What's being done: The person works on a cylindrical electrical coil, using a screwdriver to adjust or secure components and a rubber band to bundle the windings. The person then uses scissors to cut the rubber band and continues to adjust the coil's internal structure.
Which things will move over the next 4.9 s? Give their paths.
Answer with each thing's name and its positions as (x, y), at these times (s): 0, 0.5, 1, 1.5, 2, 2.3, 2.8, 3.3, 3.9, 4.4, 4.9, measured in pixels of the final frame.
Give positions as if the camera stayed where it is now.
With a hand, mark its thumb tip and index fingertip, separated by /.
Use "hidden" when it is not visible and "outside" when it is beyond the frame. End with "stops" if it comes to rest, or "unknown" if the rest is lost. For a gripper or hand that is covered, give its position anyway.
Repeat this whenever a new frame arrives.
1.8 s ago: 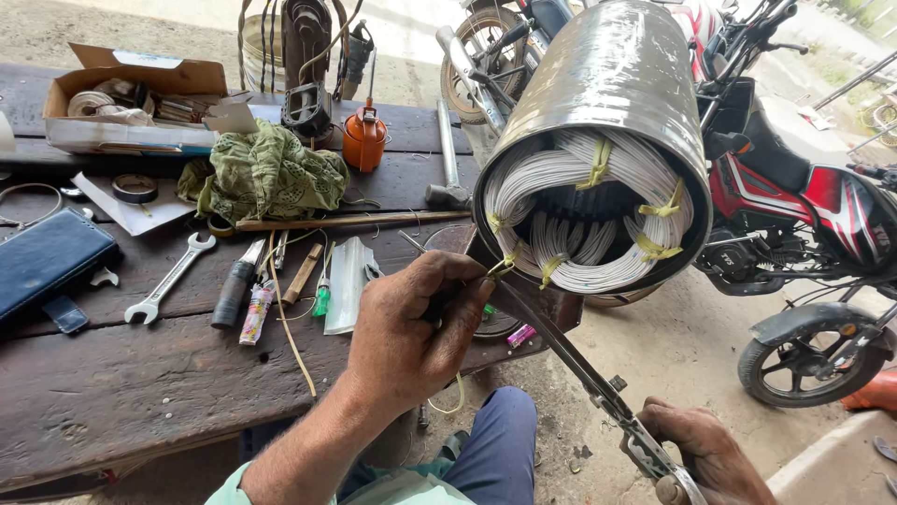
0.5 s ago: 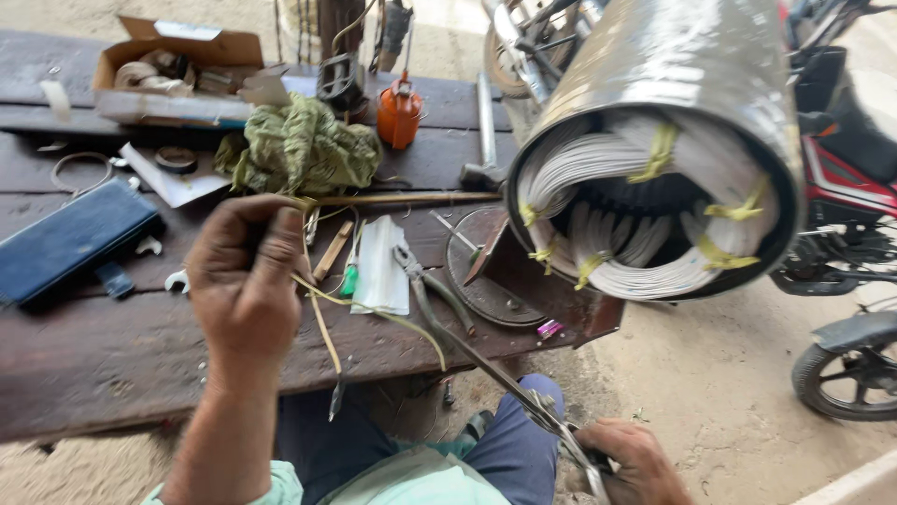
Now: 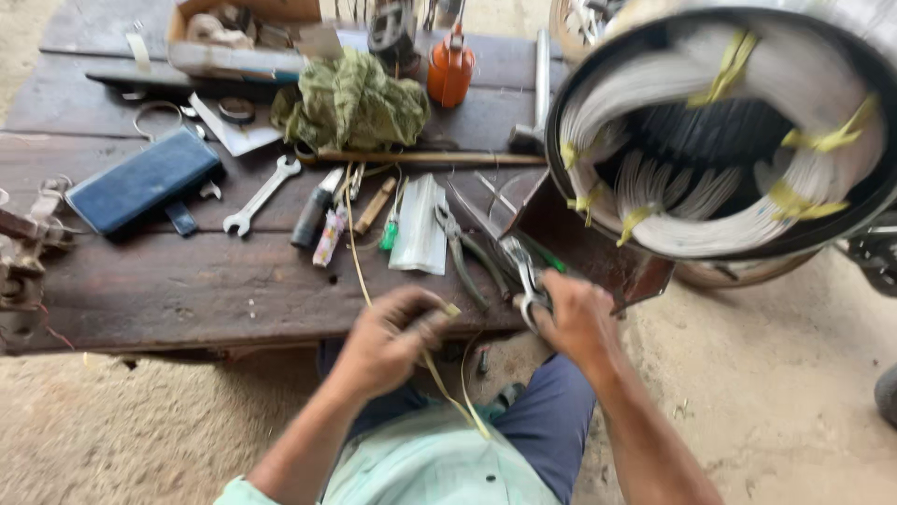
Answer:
metal cylindrical stator with white wire windings: (722, 112) (722, 112) (722, 112) (722, 112) (722, 112) (722, 112) (776, 59) (788, 63) (665, 63) outside outside
large silver scissors: (512, 255) (528, 266) stops
thin yellow binding strip: (448, 393) (476, 407) hidden hidden hidden hidden hidden hidden hidden hidden hidden
rusty brown swivel stand: (589, 252) (589, 252) (589, 252) (589, 252) (589, 252) (589, 252) (631, 277) (638, 273) (619, 244) (623, 142) (691, 210)
left hand: (439, 314)/(442, 311) (441, 388)/(434, 372) (467, 326)/(463, 311) (464, 348)/(457, 306) (517, 382)/(531, 357) (552, 162)/(521, 42) (667, 215)/(689, 42) (672, 182)/(688, 21) (577, 132)/outside outside (559, 138)/(551, 64)
right hand: (526, 304)/(543, 293) (500, 364)/(506, 357) (497, 350)/(513, 315) (522, 364)/(531, 345) (800, 331)/(881, 283) (688, 204)/outside (762, 202)/outside (777, 207)/outside (813, 299)/(860, 220) (772, 230)/(793, 208) (611, 309)/(679, 278)

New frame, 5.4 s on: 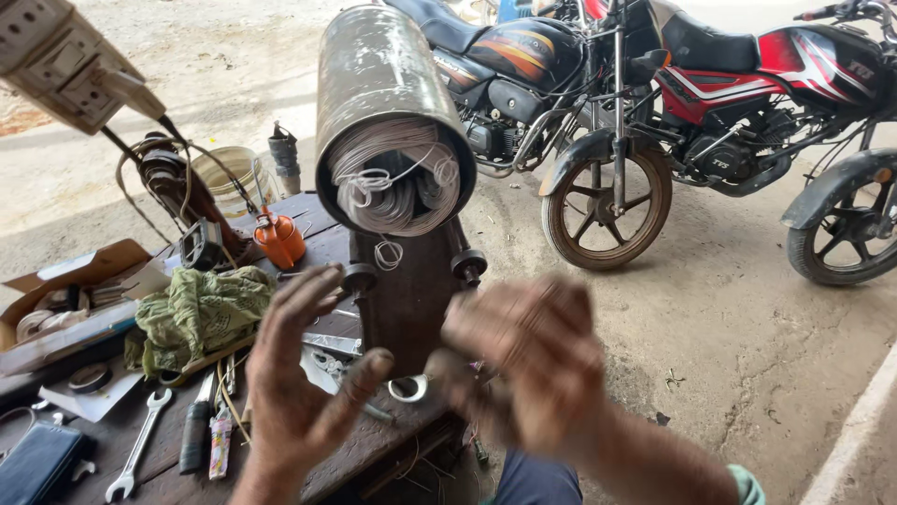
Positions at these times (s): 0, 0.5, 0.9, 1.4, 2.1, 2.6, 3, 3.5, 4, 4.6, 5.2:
metal cylindrical stator with white wire windings: (388, 119) (370, 128) (367, 122) (381, 126) (412, 172) (386, 182) (409, 186) stops
rusty brown swivel stand: (409, 295) (432, 307) (407, 309) (404, 310) (376, 284) (389, 326) (434, 341) (449, 339) stops
left hand: (390, 348)/(339, 269) (431, 344)/(411, 314) (402, 320)/(323, 285) (379, 336)/(291, 284) (423, 349)/(328, 288) (421, 341)/(348, 282) (423, 371)/(340, 295) (427, 300)/(382, 250) (275, 277)/(275, 256) (420, 372)/(390, 342) (425, 456)/(382, 414)
right hand: (426, 368)/(445, 322) (393, 124)/(366, 83) (377, 89)/(352, 75) (407, 81)/(396, 76) (414, 204)/(421, 160) (387, 199)/(403, 139) (513, 273)/(555, 195) (492, 274)/(532, 224) (538, 293)/(553, 270) (459, 376)/(478, 362) (406, 378)/(402, 339)

